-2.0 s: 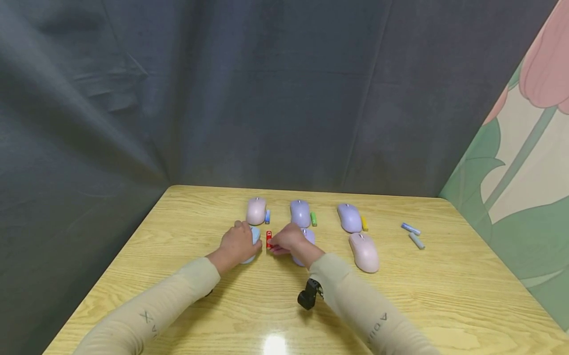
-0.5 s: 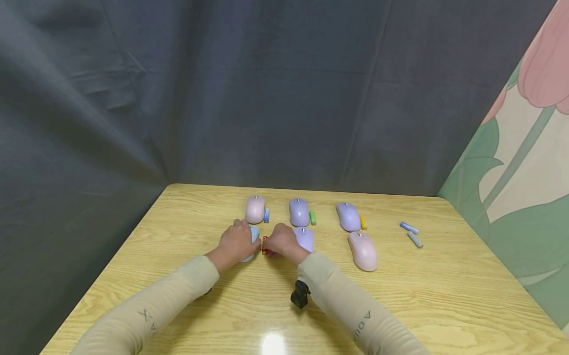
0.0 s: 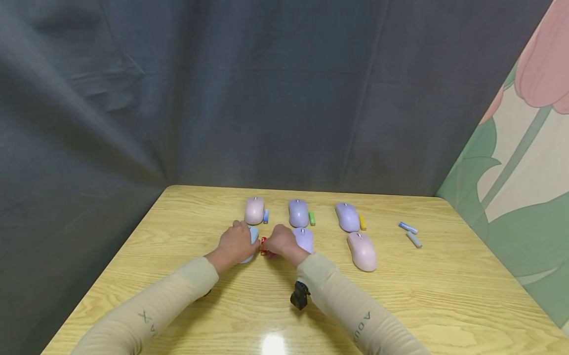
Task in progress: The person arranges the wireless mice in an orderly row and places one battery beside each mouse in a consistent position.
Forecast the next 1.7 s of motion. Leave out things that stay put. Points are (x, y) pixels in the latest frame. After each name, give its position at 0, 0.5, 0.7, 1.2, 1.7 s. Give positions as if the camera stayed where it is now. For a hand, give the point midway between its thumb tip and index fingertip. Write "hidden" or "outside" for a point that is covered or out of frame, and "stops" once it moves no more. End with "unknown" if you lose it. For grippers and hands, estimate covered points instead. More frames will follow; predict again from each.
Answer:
right hand: (272, 249) (272, 249) (273, 249) (277, 240) (295, 227)

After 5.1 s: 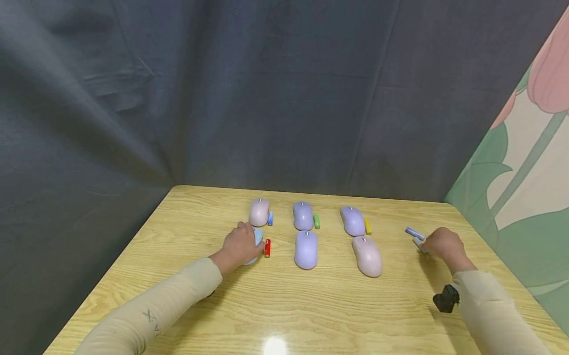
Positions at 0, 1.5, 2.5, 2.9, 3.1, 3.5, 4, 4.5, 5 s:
pale gray-blue battery: (421, 246) (419, 244) hidden hidden (414, 238) (409, 236) (399, 235) (388, 233) (372, 231)

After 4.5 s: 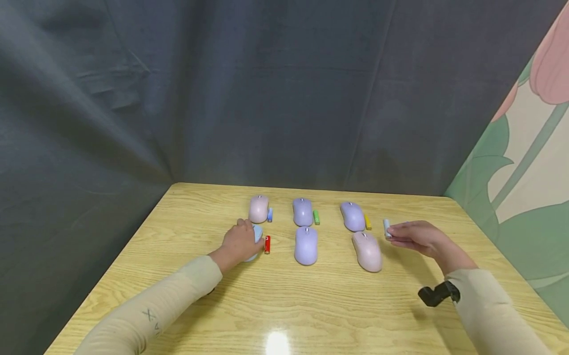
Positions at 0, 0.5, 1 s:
pale gray-blue battery: (388, 229) (372, 227) (353, 228)
right hand: (393, 232) (379, 230) (360, 229)

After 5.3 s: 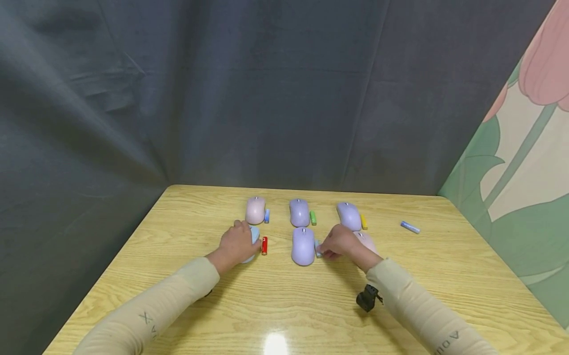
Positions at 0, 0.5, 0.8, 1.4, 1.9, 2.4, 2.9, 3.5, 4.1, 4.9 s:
right hand: (327, 251) (331, 245) (340, 238) (371, 225) (398, 221) (414, 221) (419, 226) (420, 226) (419, 229) (417, 230)

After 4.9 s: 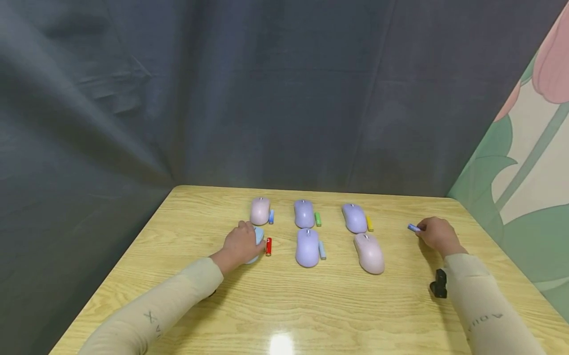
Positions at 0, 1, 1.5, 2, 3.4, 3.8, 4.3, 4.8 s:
two-tone blue battery: (416, 230) (419, 225) (418, 229) (413, 234) (392, 249) (388, 253) stops
right hand: (425, 232) (428, 228) (424, 233) (418, 238) (398, 252) (394, 256) stops

